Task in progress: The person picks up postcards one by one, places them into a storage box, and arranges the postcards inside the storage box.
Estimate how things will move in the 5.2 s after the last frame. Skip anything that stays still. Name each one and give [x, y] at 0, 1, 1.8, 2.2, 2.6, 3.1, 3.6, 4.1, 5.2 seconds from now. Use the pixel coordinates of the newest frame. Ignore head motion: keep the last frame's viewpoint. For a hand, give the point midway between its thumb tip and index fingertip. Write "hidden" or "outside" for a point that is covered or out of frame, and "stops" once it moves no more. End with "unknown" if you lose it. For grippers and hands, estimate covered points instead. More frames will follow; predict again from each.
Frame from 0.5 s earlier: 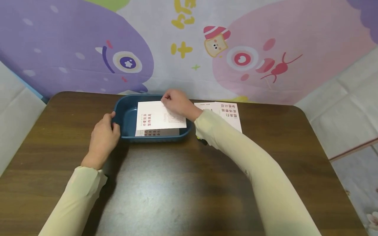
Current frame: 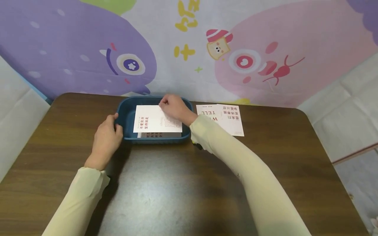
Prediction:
white postcard with two lines of small red Chinese text: [158, 119] [156, 127] stops
right hand: [160, 106] [158, 114] [159, 119] [159, 119] [159, 119] [163, 114] [174, 107] [196, 101] [231, 114]

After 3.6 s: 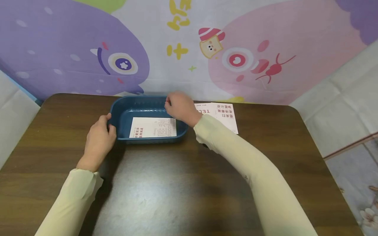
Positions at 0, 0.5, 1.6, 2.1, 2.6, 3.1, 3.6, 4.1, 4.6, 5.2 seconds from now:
white postcard with three lines of large red Chinese text: [224, 115] [224, 115] [224, 115] [224, 115] [226, 118] [226, 119] [228, 118] [233, 118] [235, 116] [224, 118]
right hand: [168, 106] [190, 100] [225, 112] [227, 117] [226, 118] [226, 118] [231, 115] [241, 113] [237, 106] [217, 105]

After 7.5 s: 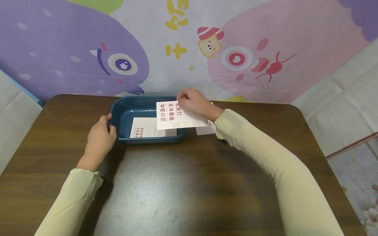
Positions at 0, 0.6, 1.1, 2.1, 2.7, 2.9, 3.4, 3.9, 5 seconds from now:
white postcard with three lines of large red Chinese text: [182, 115] [172, 115] [163, 116] [153, 117] [149, 118] [149, 119] [151, 123] [153, 126] [153, 128]
right hand: [177, 102] [167, 103] [160, 103] [151, 105] [148, 106] [148, 107] [150, 110] [151, 115] [153, 119]

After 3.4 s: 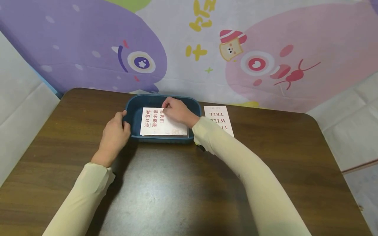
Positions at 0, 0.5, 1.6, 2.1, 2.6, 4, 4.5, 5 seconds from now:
right hand: [163, 109] [164, 114] [165, 119] [165, 119] [165, 117] [178, 108] [185, 104] [193, 103]

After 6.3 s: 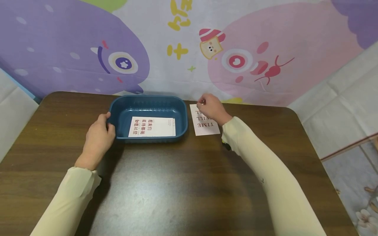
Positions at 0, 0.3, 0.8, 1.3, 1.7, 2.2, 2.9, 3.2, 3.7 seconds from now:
right hand: [197, 105] [200, 106] [204, 108] [207, 111] [208, 116] [208, 117] [207, 116] [208, 115] [213, 107]

